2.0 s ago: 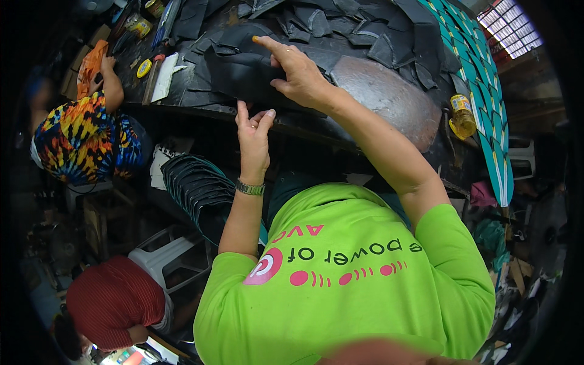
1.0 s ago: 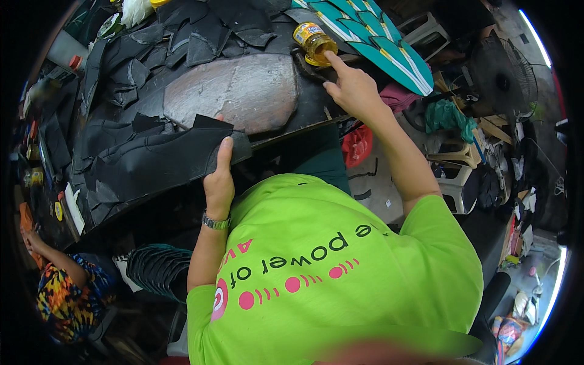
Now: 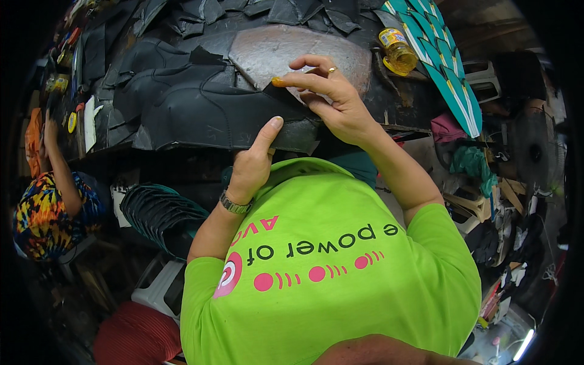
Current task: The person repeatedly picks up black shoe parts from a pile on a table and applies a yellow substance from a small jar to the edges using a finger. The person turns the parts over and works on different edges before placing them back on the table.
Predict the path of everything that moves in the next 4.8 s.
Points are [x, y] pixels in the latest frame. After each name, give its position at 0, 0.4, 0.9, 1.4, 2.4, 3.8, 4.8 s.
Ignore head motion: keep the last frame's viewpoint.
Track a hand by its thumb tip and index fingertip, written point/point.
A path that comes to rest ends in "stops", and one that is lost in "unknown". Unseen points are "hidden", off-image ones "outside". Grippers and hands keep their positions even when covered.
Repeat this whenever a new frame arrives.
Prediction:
black shoe upper piece: [219, 119] [226, 119] [236, 114] [291, 116] [281, 105] [239, 75] [294, 94]
left hand: [274, 122]/[277, 108] [274, 122]/[284, 112] [278, 112]/[291, 111] [282, 114]/[255, 66] [277, 98]/[281, 84] [217, 62]/[219, 53] [330, 120]/[317, 142]
right hand: [308, 97]/[279, 83] [310, 106]/[287, 98] [324, 124]/[330, 71] [338, 86]/[351, 33] [326, 67]/[303, 54] [308, 130]/[329, 66] [400, 88]/[401, 66]

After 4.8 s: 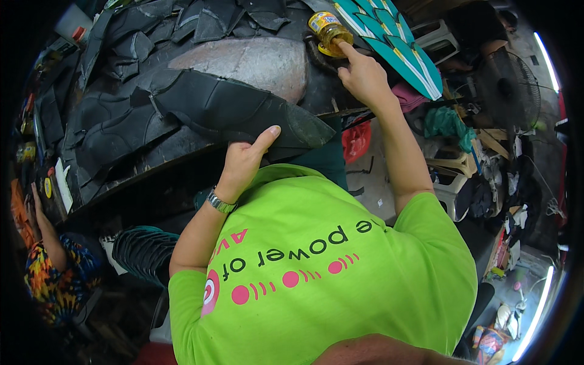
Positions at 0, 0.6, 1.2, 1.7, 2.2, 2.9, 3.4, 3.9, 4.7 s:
black shoe upper piece: [233, 109] [234, 100] [232, 98] [231, 97] [235, 90] [254, 62] [269, 27] [249, 49] [246, 57]
left hand: [275, 125]/[267, 150] [268, 113]/[273, 129] [263, 110]/[275, 118] [260, 106]/[275, 105] [257, 99]/[274, 103] [299, 64]/[313, 77] [260, 56]/[246, 39] [224, 47]/[230, 36] [223, 56]/[230, 44]
right hand: [344, 70]/[341, 48] [316, 114]/[301, 95] [307, 121]/[287, 110] [313, 134]/[298, 138] [325, 137]/[303, 144] [326, 74]/[375, 34] [337, 27]/outside [339, 73]/[337, 48] [310, 78]/[319, 33]

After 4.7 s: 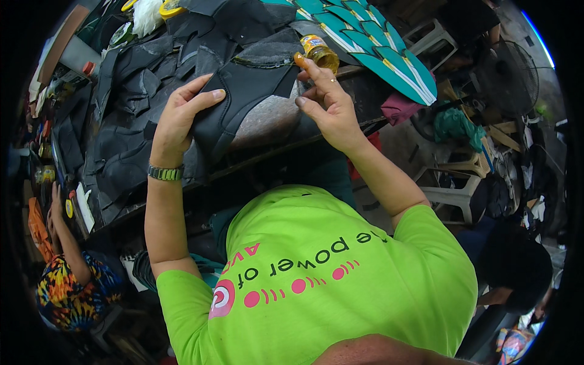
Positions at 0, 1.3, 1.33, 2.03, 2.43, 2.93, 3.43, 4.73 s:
black shoe upper piece: [242, 89] [176, 91] [170, 92] [123, 62] [134, 61] [135, 66] stops
black shoe upper piece: [126, 169] [126, 169] [126, 169] [126, 169] [126, 169] [126, 169] [132, 178] [206, 157]
left hand: [218, 92]/[225, 79] [143, 82]/[151, 65] [134, 83]/[141, 68] [83, 77]/[85, 75] [102, 58]/[99, 61] [130, 138]/[122, 119] [149, 156]/[140, 145] [254, 158]/[252, 139]
right hand: [300, 103]/[302, 59] [262, 109]/[255, 67] [259, 106]/[255, 64] [259, 97]/[262, 61] [260, 97]/[265, 62] [259, 96]/[263, 60] [251, 104]/[256, 60] [335, 91]/[331, 61]

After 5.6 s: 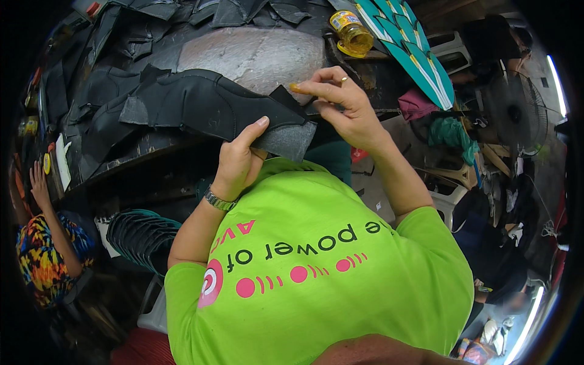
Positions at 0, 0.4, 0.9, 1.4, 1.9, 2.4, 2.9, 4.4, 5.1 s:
black shoe upper piece: [217, 108] [217, 107] [219, 105] [232, 110] [232, 101] [238, 99] [234, 98] [231, 102] [312, 65]
left hand: [258, 122]/[273, 116] [257, 122]/[276, 116] [254, 119]/[273, 115] [245, 118]/[268, 106] [248, 102]/[269, 93] [253, 98]/[270, 89] [254, 102]/[266, 96] [255, 105]/[265, 97] [241, 132]/[243, 107]
right hand: [319, 105]/[297, 89] [307, 108]/[285, 95] [325, 121]/[308, 118] [323, 113]/[328, 74] [328, 102]/[321, 82] [328, 105]/[313, 88] [338, 101]/[326, 88] [313, 123]/[289, 114] [364, 51]/[362, 8]

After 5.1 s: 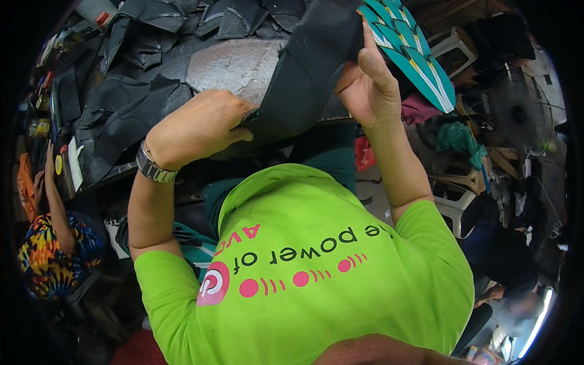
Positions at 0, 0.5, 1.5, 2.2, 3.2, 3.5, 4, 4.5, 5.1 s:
black shoe upper piece: [306, 73] [240, 100] [239, 108] [232, 103] [233, 101] [233, 100] [249, 91] [241, 104] [225, 98]
left hand: [245, 138]/[247, 115] [196, 90]/[196, 63] [263, 124]/[270, 140] [264, 120]/[277, 126] [260, 118]/[277, 120] [260, 115]/[275, 117] [251, 95]/[252, 106] [258, 117]/[261, 110] [242, 95]/[253, 91]
right hand: [356, 57]/[355, 15] [305, 104]/[317, 54] [357, 73]/[356, 53] [303, 114]/[283, 94] [309, 135]/[292, 140] [314, 134]/[296, 145] [366, 103]/[356, 96] [352, 70]/[353, 50] [323, 125]/[314, 94]

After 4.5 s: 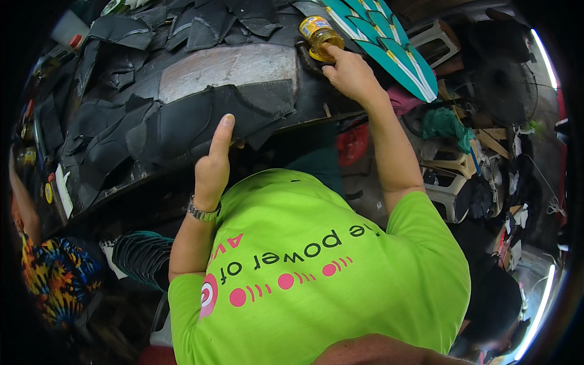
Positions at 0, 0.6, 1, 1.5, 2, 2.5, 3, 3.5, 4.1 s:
black shoe upper piece: [214, 117] [197, 113] [196, 116] [194, 119] [144, 87] [82, 64] [94, 50] [95, 60] [95, 60]
black shoe upper piece: [108, 151] [108, 151] [108, 151] [108, 151] [108, 151] [108, 151] [108, 151] [108, 151] [124, 142]
left hand: [233, 128]/[236, 120] [215, 107]/[226, 101] [215, 106]/[228, 100] [213, 108]/[226, 101] [211, 122]/[197, 108] [95, 70]/[88, 69] [89, 40]/[88, 36] [89, 70]/[83, 65] [125, 139]/[113, 133]
right hand: [327, 68]/[327, 46] [300, 129]/[288, 98] [282, 145]/[275, 103] [277, 155]/[248, 143] [276, 78]/[283, 38] [256, 65]/[267, 31] [257, 64]/[268, 32] [259, 63]/[270, 30] [283, 88]/[274, 70]

